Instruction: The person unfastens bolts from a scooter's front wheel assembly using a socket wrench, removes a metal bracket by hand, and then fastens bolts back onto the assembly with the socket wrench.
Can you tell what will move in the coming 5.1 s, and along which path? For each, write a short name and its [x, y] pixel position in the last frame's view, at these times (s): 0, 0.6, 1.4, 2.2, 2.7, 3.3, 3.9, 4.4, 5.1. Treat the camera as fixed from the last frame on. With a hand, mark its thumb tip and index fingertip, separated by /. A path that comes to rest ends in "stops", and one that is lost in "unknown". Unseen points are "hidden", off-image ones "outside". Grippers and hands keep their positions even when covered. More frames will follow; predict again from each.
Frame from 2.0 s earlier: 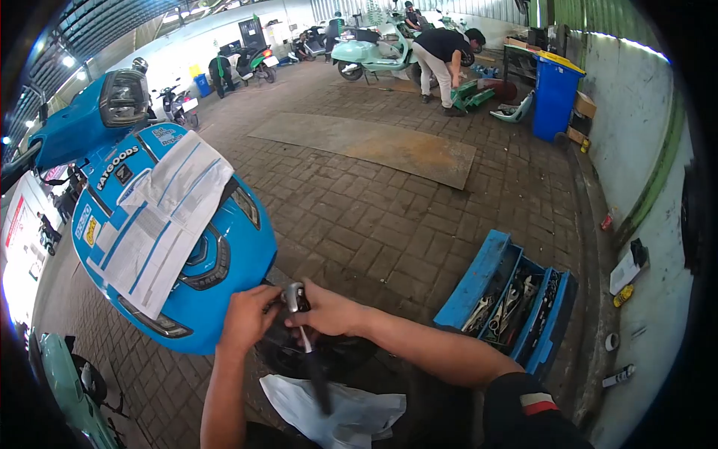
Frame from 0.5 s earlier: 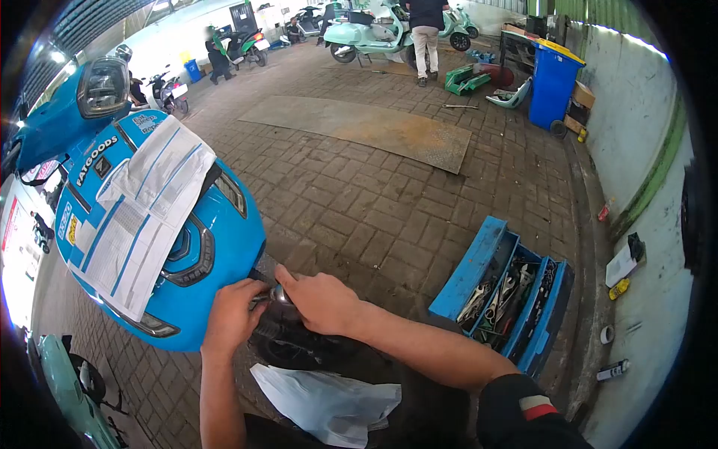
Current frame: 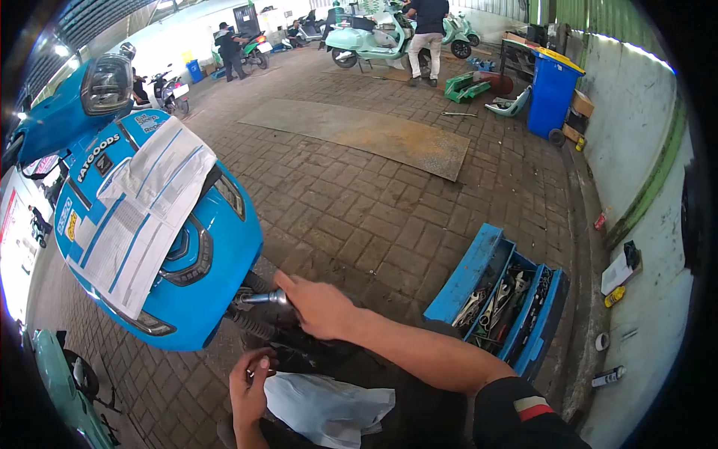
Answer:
chrome ratchet socket wrench: [275, 297] [301, 315] [306, 327] [299, 315] [302, 300] [291, 291] [290, 285] [295, 311] [288, 286]
left hand: [266, 360]/[270, 352] [255, 298]/[266, 300] [249, 275]/[257, 276] [248, 278]/[255, 278] [244, 275]/[249, 272] [251, 277]/[261, 277] [255, 279]/[260, 275] [256, 283]/[259, 283] [259, 287]/[261, 282]
right hand: [299, 314]/[282, 278] [289, 334]/[292, 305] [287, 324]/[287, 303] [302, 329]/[299, 314] [303, 312]/[297, 287] [313, 297]/[284, 273] [306, 288]/[286, 266] [299, 312]/[282, 283] [304, 287]/[277, 274]

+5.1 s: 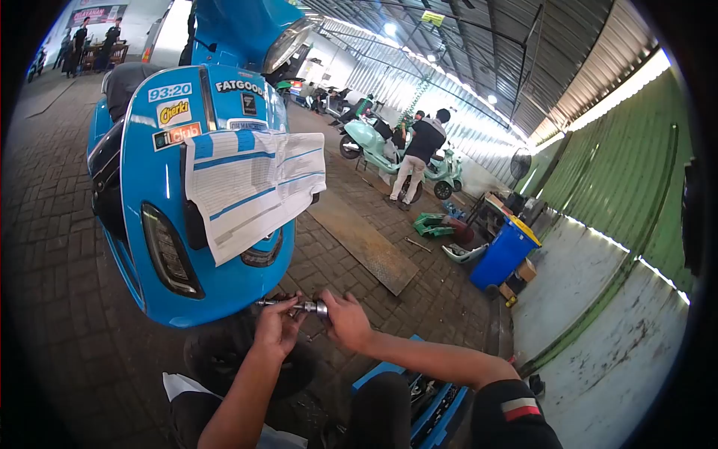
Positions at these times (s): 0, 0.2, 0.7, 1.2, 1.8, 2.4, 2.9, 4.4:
chrome ratchet socket wrench: [320, 310] [317, 332] [317, 323] [306, 351] [323, 329] [324, 312] [325, 312] [322, 323]
left hand: [295, 300]/[292, 297] [286, 297]/[284, 297] [275, 294]/[271, 303] [277, 292]/[273, 307] [288, 287]/[280, 301] [290, 285]/[282, 297] [283, 285]/[276, 295] [281, 291]/[274, 298]
right hand: [326, 316]/[320, 297] [312, 343]/[312, 327] [321, 341]/[320, 313] [300, 361]/[300, 339] [318, 344]/[314, 326] [326, 308]/[325, 299] [336, 317]/[328, 297] [321, 333]/[321, 307]

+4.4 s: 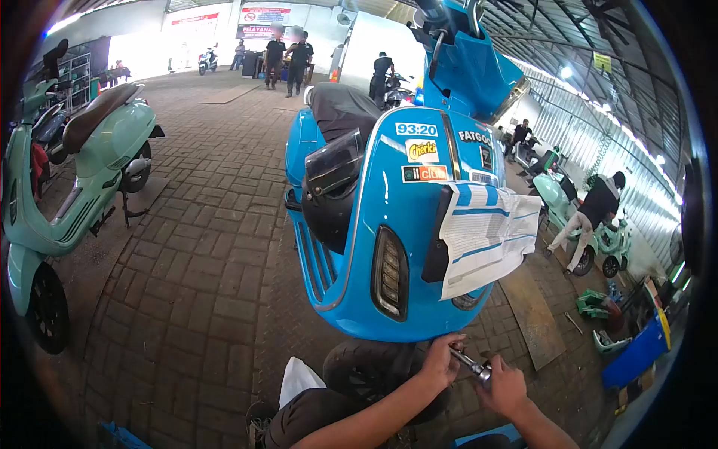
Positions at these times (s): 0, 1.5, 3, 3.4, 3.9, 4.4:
chrome ratchet socket wrench: [484, 374] [499, 397] hidden hidden hidden [443, 418]
left hand: [462, 335]/[454, 339] [433, 333]/[441, 335] [396, 416]/[393, 392] [382, 420]/[382, 396] [382, 424]/[385, 400] [395, 428]/[392, 406]
right hand: [476, 383]/[489, 360] [514, 376]/[512, 375] [431, 340]/[436, 333] [432, 337]/[436, 333] [431, 338]/[435, 332] [427, 335]/[429, 333]

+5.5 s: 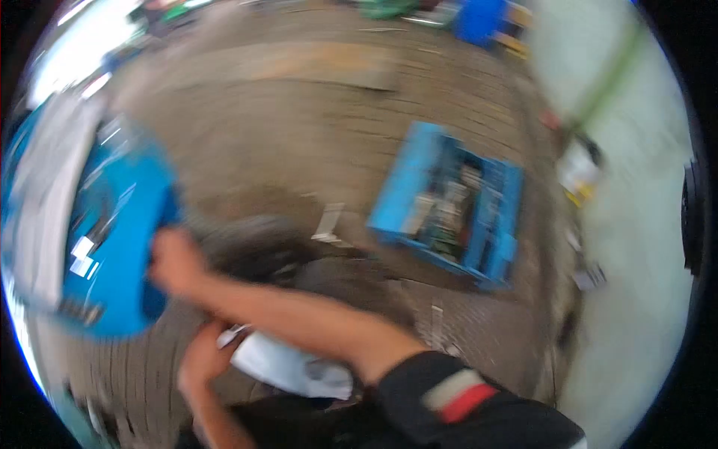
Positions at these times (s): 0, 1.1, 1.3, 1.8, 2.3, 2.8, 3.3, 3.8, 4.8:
black metal bracket with two rod arms: hidden [342, 286] [342, 286] [342, 286] [344, 276] [294, 178] [179, 236] [174, 241] [172, 246]
black scooter front wheel: [258, 253] [258, 253] [258, 253] [258, 253] [258, 253] [258, 253] [258, 253] [258, 253] [253, 271]
left hand: [246, 335]/[232, 326] [211, 348]/[196, 325] [218, 343]/[203, 324] [217, 339]/[203, 327] [215, 322]/[202, 310] [184, 294]/[160, 295] [142, 275]/[145, 271] [147, 264]/[145, 265] [155, 257]/[156, 263]
right hand: [155, 272]/[156, 264] [354, 276]/[357, 269] [363, 284]/[368, 276] [342, 268]/[342, 260] [336, 257]/[336, 254] [326, 176]/[333, 178] [198, 198]/[206, 201] [197, 205]/[200, 214] [245, 221]/[246, 228]

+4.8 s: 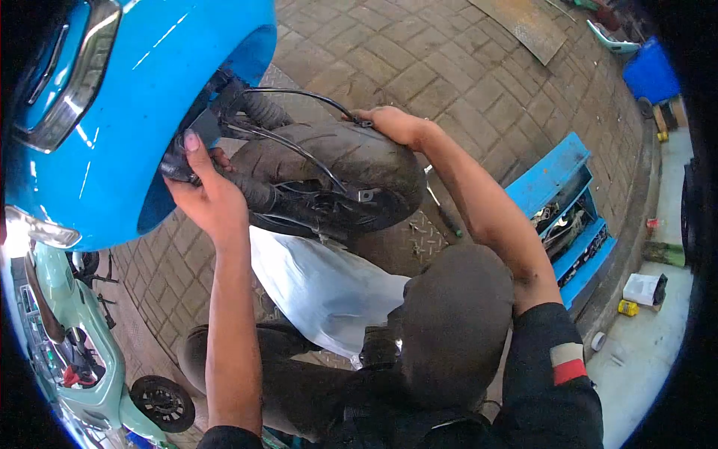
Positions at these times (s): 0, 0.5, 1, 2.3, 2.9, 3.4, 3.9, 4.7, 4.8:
black metal bracket with two rod arms: [230, 112] [220, 152] [215, 162] [182, 168] [181, 164] [235, 117] [243, 127] [250, 137] [258, 136]
white plastic bag with a blue part inside: [322, 292] [322, 292] [322, 292] [322, 292] [322, 292] [322, 292] [315, 282] [220, 274] [219, 274]
black scooter front wheel: [328, 180] [305, 224] [272, 241] stops
left hand: [189, 139]/[190, 141] [156, 192]/[163, 178] [160, 196]/[169, 180] [127, 215]/[160, 184] [139, 206]/[169, 190] [243, 261]/[230, 274] [268, 274]/[286, 274] [203, 323]/[210, 302] [209, 324]/[213, 302]
right hand: [354, 118]/[348, 125] [330, 192]/[334, 191] [298, 186]/[315, 190] [223, 192]/[221, 175] [220, 195]/[222, 177] [295, 150]/[301, 136] [296, 143]/[302, 133] [289, 142]/[290, 131] [297, 139]/[298, 128]

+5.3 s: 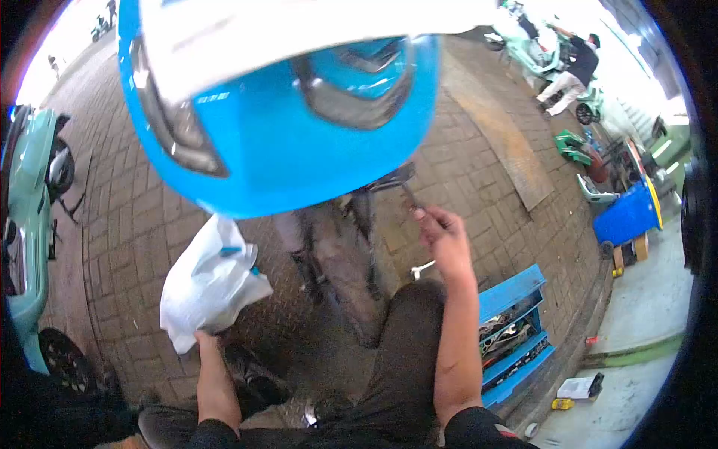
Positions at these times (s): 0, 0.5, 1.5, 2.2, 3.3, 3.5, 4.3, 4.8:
chrome ratchet socket wrench: [417, 273] [417, 273] [417, 273] [417, 273] [476, 271] [513, 292] [454, 220] [440, 237]
black metal bracket with two rod arms: [387, 185] [469, 183] [404, 252] stops
left hand: [187, 321]/[199, 312] [194, 302]/[197, 301] [363, 259]/[324, 232] [364, 257]/[323, 234] [361, 258]/[328, 235] [361, 265]/[325, 240] [431, 364]/[411, 316] [426, 356]/[399, 311]
right hand: [420, 210]/[413, 212] [486, 219]/[477, 220] [396, 297]/[405, 287] [420, 311]/[430, 299] [469, 285]/[468, 287] [518, 282]/[517, 275] [438, 173]/[449, 177] [442, 175]/[451, 182]

